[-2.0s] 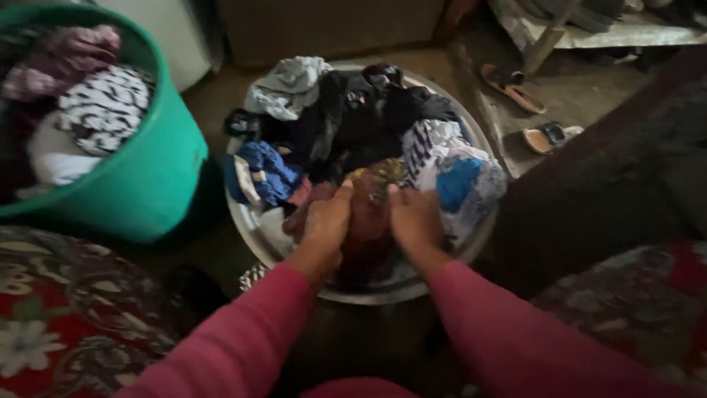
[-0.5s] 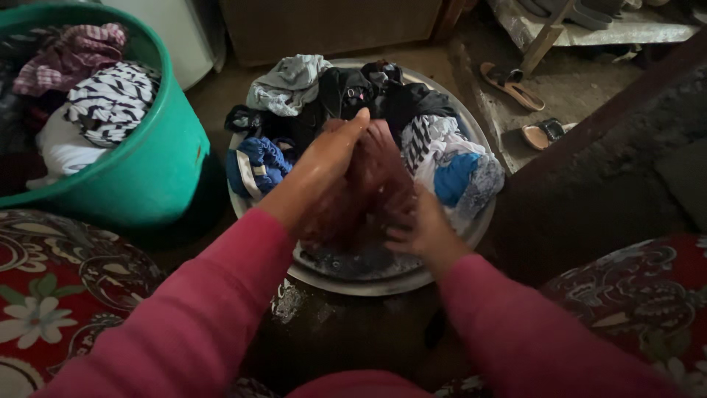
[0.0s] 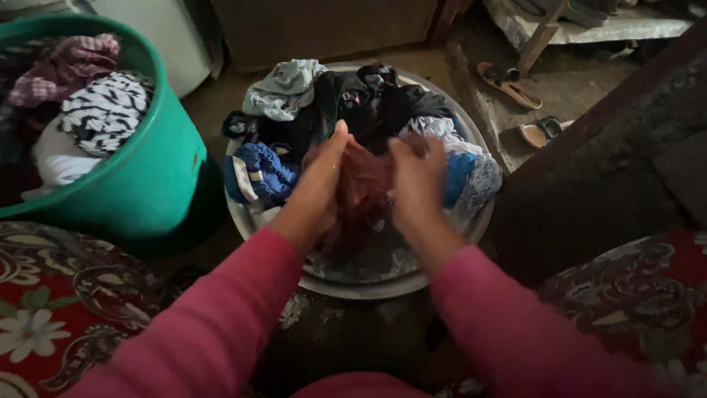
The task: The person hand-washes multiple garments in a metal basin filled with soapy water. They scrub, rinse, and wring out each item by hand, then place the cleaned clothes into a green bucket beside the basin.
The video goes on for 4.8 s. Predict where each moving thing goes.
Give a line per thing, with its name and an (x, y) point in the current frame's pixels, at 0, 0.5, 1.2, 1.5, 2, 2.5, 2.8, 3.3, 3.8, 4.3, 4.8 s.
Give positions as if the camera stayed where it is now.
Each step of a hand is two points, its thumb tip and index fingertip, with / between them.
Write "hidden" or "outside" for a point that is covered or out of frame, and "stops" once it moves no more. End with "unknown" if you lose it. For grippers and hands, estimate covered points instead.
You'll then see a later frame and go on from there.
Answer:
reddish-brown garment: (361, 193) (365, 222) (352, 207) (331, 203) (356, 203) (346, 211) (337, 232) (346, 249) (360, 227) (361, 236) (359, 206)
left hand: (340, 129)/(359, 145) (363, 159)/(372, 166) (305, 149)/(316, 161) (285, 122)/(303, 137) (296, 171)/(316, 178) (315, 175)/(335, 183) (331, 176)/(351, 184) (349, 179)/(366, 188) (344, 178)/(359, 192) (333, 161)/(353, 179) (343, 188)/(354, 189)
right hand: (395, 139)/(404, 134) (370, 126)/(376, 155) (424, 130)/(421, 141) (360, 211)/(360, 203) (384, 149)/(370, 144) (342, 136)/(340, 165) (318, 153)/(327, 184) (333, 160)/(345, 188) (374, 177)/(383, 186) (351, 189)/(362, 189) (363, 135)/(350, 140)

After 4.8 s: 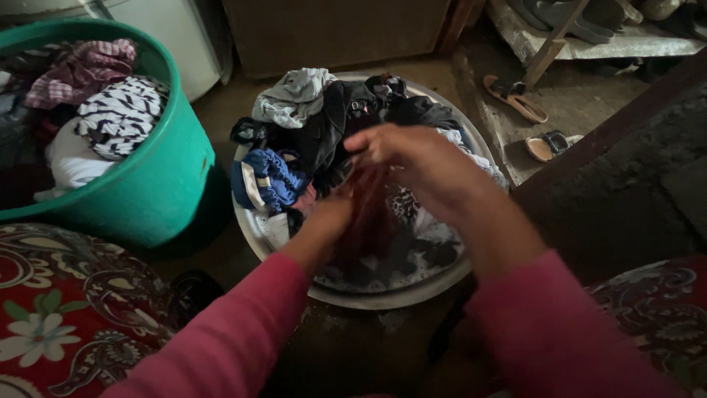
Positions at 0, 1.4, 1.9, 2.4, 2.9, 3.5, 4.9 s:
reddish-brown garment: (368, 219) (350, 216) (359, 263) (373, 262) (374, 242) (378, 203) (391, 218)
left hand: (351, 199)/(362, 200) (278, 161)/(289, 161) (351, 174)/(369, 183) (362, 183)/(374, 197) (356, 167)/(365, 187) (342, 227)/(357, 203) (356, 193)/(366, 181)
right hand: (377, 151)/(364, 155) (389, 181)/(379, 189) (338, 163)/(345, 186) (374, 168)/(380, 190) (379, 176)/(386, 180) (382, 141)/(378, 145) (387, 161)/(390, 165)

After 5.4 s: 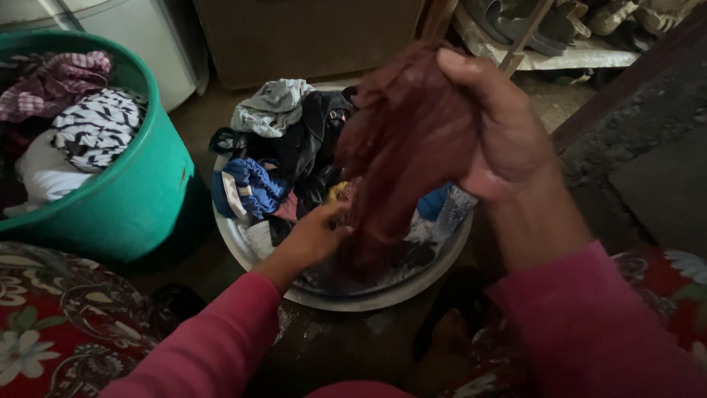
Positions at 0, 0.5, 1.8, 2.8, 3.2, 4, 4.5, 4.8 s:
reddish-brown garment: (400, 149) (363, 237) (353, 229) (358, 254) (352, 233) (333, 251) (336, 260) (345, 252)
left hand: (351, 232)/(354, 217) (325, 186)/(323, 201) (305, 188)/(307, 192) (360, 200)/(355, 209) (356, 231)/(353, 237) (325, 206)/(334, 210) (312, 219)/(308, 219) (318, 226)/(314, 215)
right hand: (455, 59)/(419, 89) (407, 168)/(409, 185) (366, 174)/(361, 178) (365, 188)/(370, 196) (347, 159)/(356, 159) (352, 266)/(349, 262) (364, 248)/(358, 257) (377, 225)/(368, 231)

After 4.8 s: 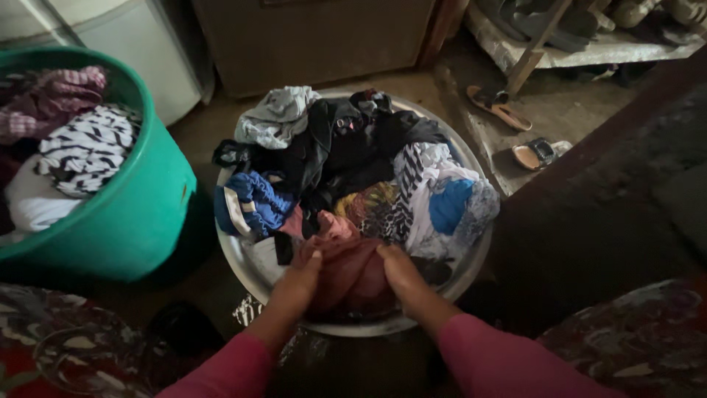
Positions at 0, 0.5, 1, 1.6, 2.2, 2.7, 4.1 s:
reddish-brown garment: (348, 276) (343, 276) (340, 282) (344, 287) (352, 251) (331, 255) (349, 269)
left hand: (317, 252)/(313, 237) (351, 287)/(350, 280) (344, 293)/(346, 290) (346, 303)/(346, 308) (340, 200)/(353, 207) (293, 184)/(332, 205) (337, 199)/(348, 220)
right hand: (382, 245)/(372, 252) (351, 296)/(352, 243) (347, 295)/(343, 267) (364, 326)/(359, 307) (357, 290)/(366, 249) (363, 229)/(357, 226) (350, 216)/(343, 225)

